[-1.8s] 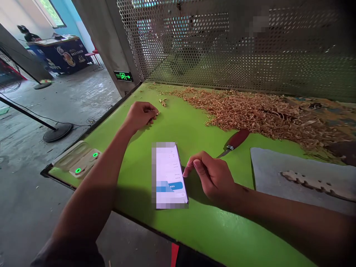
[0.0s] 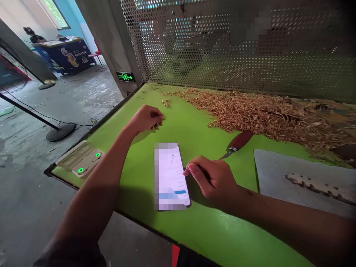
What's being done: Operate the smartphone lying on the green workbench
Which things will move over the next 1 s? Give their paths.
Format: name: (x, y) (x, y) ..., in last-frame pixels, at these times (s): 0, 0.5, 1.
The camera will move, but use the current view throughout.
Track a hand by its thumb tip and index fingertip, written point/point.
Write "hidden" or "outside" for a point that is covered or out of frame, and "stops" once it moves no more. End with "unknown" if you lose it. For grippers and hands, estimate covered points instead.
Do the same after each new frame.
left hand: (168, 120)/(163, 122) (169, 120)/(164, 122) (163, 147)/(167, 143)

